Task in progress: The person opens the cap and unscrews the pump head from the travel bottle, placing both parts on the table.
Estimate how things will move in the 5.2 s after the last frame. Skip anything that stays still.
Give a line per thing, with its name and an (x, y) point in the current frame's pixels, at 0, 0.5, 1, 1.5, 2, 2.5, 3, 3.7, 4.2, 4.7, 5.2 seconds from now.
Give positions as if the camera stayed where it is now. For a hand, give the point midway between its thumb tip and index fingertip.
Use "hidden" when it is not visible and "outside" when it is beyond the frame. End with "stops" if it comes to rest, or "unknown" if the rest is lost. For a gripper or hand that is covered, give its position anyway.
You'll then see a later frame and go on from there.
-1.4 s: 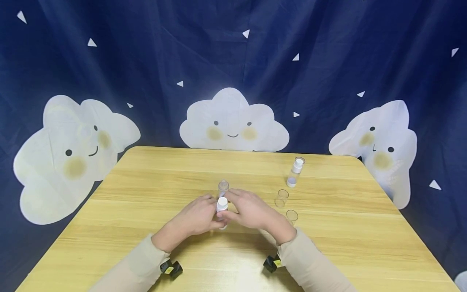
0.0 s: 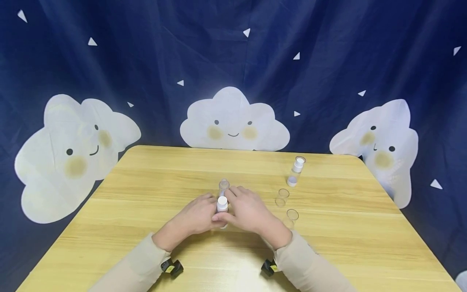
white pump head: (223, 204) (222, 204) (224, 201) (224, 197) (232, 189) (239, 189) (246, 190) (252, 201) (253, 208) (251, 214) (250, 215)
left hand: (221, 220) (221, 220) (224, 219) (224, 217) (225, 212) (225, 217) (222, 213) (222, 208) stops
right hand: (218, 210) (218, 208) (218, 207) (218, 204) (225, 193) (235, 195) (243, 198) (253, 206) (252, 211) (250, 217) (249, 218)

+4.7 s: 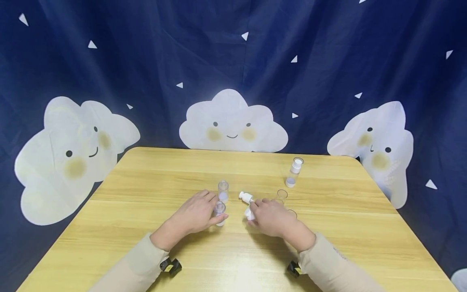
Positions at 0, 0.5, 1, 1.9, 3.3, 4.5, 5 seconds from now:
right hand: (249, 218) (248, 219) (248, 219) (247, 218) (247, 217) (264, 192) (283, 179)

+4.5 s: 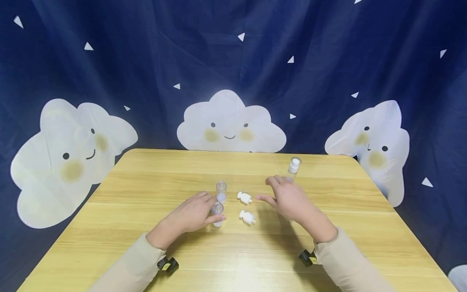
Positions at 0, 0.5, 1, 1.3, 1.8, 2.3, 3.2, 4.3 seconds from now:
capped clear pump bottle: (293, 170) (293, 170) (292, 172) (292, 172) (292, 172) (292, 173) (296, 177) (303, 191)
left hand: (219, 210) (220, 211) (221, 209) (220, 206) (222, 197) (233, 195) (265, 198) (293, 202)
right hand: (262, 192) (281, 178) (295, 172) (298, 169) (295, 166) (293, 170) (297, 174) (304, 184)

